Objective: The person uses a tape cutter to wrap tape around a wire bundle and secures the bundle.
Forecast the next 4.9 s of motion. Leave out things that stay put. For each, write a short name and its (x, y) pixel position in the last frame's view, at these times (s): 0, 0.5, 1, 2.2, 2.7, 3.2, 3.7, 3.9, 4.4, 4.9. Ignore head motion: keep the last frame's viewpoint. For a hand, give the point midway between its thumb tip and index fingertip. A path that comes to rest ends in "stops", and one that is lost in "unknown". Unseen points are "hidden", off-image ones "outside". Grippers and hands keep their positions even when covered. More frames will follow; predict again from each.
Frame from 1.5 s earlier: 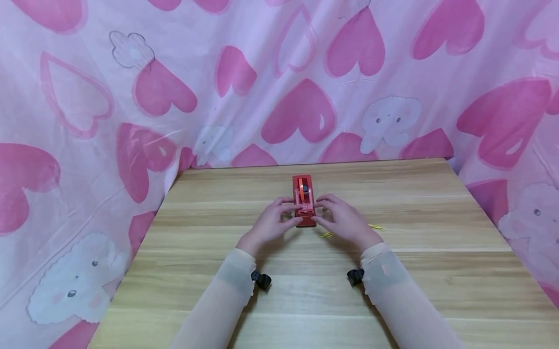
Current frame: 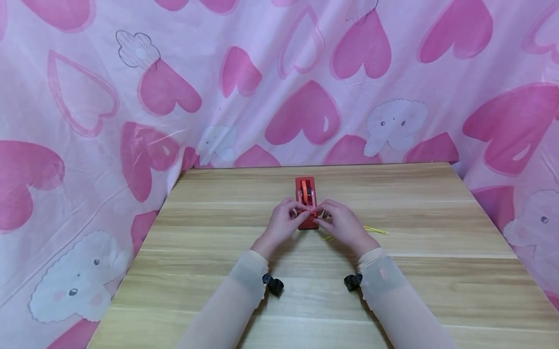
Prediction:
strip of clear tape: hidden hidden (308, 205) (308, 214) (308, 218) stops
left hand: (311, 212) (311, 212) (309, 207) (311, 224) (310, 229) stops
right hand: (315, 218) (316, 219) (315, 219) (315, 219) (315, 219) (314, 219) (314, 219) (315, 219) (320, 219) (357, 224)

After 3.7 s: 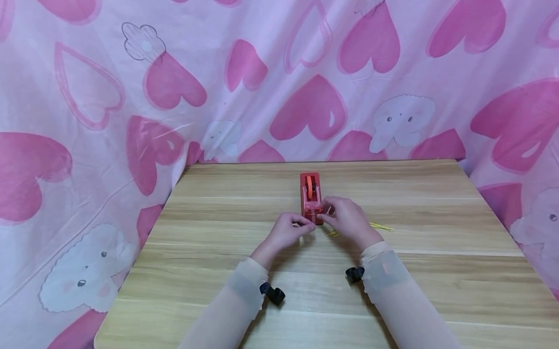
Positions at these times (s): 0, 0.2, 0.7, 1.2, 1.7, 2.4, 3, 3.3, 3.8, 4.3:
right hand: (320, 216) (320, 215) (325, 215) (362, 220) stops

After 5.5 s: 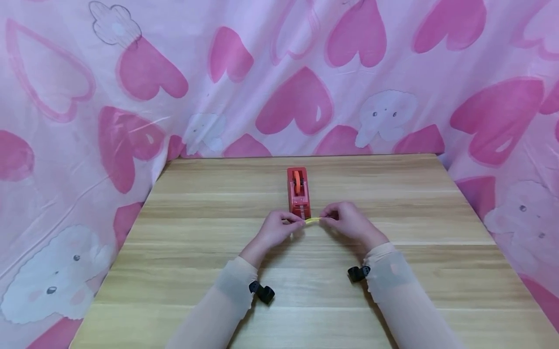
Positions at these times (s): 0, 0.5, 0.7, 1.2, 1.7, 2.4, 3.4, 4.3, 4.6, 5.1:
yellow wire bundle: (318, 219) (308, 218) (306, 217) (303, 216) stops
left hand: (305, 224) (305, 224) (305, 224) (304, 224) (302, 225) (302, 229) (294, 214) stops
right hand: (322, 222) (312, 220) (309, 220) stops

